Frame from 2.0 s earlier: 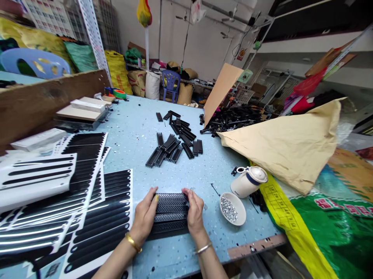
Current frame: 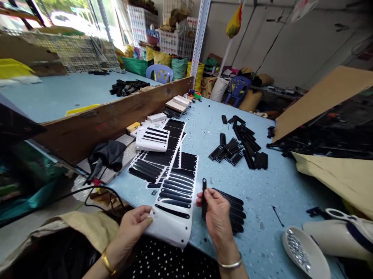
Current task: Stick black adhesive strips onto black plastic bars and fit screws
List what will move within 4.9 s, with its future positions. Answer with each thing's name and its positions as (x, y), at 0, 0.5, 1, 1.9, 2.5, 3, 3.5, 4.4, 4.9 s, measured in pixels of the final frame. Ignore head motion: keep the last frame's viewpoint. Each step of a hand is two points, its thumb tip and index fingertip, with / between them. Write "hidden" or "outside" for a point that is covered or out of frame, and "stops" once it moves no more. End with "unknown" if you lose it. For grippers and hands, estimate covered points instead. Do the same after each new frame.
black plastic bar with lattice face: (233, 228) (233, 228) (233, 228) (222, 225) (222, 223) stops
white backing sheet of black strips: (177, 191) (176, 183) stops
black adhesive strip: (205, 198) (207, 236) (222, 231) (224, 222) (222, 220) stops
right hand: (205, 191)/(202, 193) (207, 238)/(205, 234) (231, 245)/(226, 237) (240, 236)/(237, 229) (231, 227)/(228, 221) (229, 226)/(225, 221) stops

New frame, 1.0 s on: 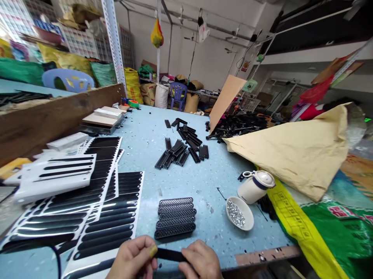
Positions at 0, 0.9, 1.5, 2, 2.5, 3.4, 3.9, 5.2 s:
black plastic bar with lattice face: (175, 231) (174, 244) (173, 243) stops
black adhesive strip: (171, 255) (175, 241) (173, 240) stops
left hand: (161, 242)/(155, 258) (153, 247)/(155, 236) (153, 248)/(156, 240) (153, 247)/(156, 240) (153, 246)/(156, 238) (150, 253)/(158, 236) (153, 245)/(157, 238) (154, 246)/(157, 238)
right hand: (183, 264)/(178, 257) (191, 245)/(187, 240) (182, 241)/(178, 237) (180, 241)/(175, 239) stops

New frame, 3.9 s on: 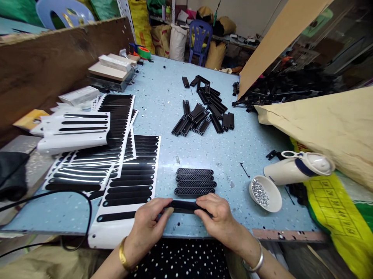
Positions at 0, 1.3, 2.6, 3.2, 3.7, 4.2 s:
right hand: (197, 209)/(192, 207) (197, 208)/(192, 207) (196, 209)/(192, 208) (200, 210)/(195, 204) (202, 210)/(197, 204) (230, 209)/(223, 205)

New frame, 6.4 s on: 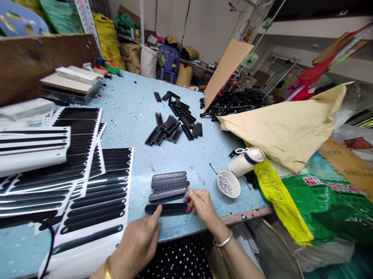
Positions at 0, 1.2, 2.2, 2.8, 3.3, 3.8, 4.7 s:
white backing sheet of black strips: (96, 203) (93, 215) (106, 216) (94, 223) (98, 205) stops
black adhesive strip: (85, 239) (85, 239) (106, 249) (130, 208) (187, 200) (169, 209) (177, 188)
left hand: (157, 223)/(165, 203) outside outside/(77, 272) outside/(65, 264) (116, 244)/(116, 236) (159, 205)/(155, 216) (156, 196)/(155, 194)
right hand: (189, 189)/(186, 203) (187, 212)/(183, 207) (96, 260)/(85, 259) (117, 202)/(117, 208) (180, 206)/(177, 199) (183, 211)/(177, 206) (184, 189)/(180, 187)

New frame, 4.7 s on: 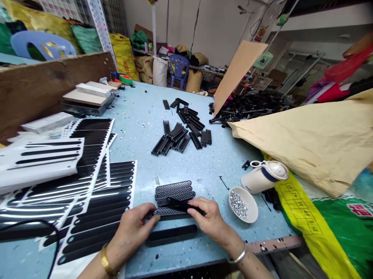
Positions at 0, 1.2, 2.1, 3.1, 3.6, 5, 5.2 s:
black adhesive strip: (184, 205) (171, 215) stops
right hand: (190, 209)/(185, 207) (184, 218)/(179, 217) stops

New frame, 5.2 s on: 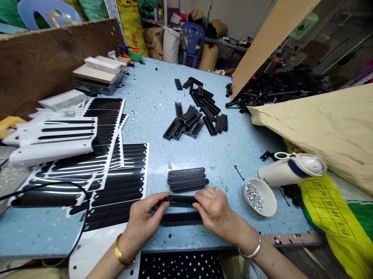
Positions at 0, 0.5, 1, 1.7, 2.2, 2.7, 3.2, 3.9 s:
black plastic bar with lattice face: (185, 202) (185, 202) (186, 201) (185, 202) (186, 201) (187, 201) (187, 202) (193, 201)
black adhesive strip: (185, 199) (185, 199) (186, 199) (185, 199) (187, 198) (187, 198) (187, 198) (193, 199)
left hand: (166, 201)/(170, 195) (168, 204)/(174, 199) (163, 206)/(172, 198) (161, 208)/(175, 198) (157, 203)/(166, 192) (165, 205)/(177, 197) (166, 206)/(177, 198) (179, 202)/(181, 195)
right hand: (196, 201)/(193, 203) (196, 202)/(193, 203) (197, 202)/(193, 204) (196, 202)/(195, 207) (196, 202)/(195, 207) (196, 202)/(192, 201) (197, 201)/(192, 197) (218, 199)/(215, 194)

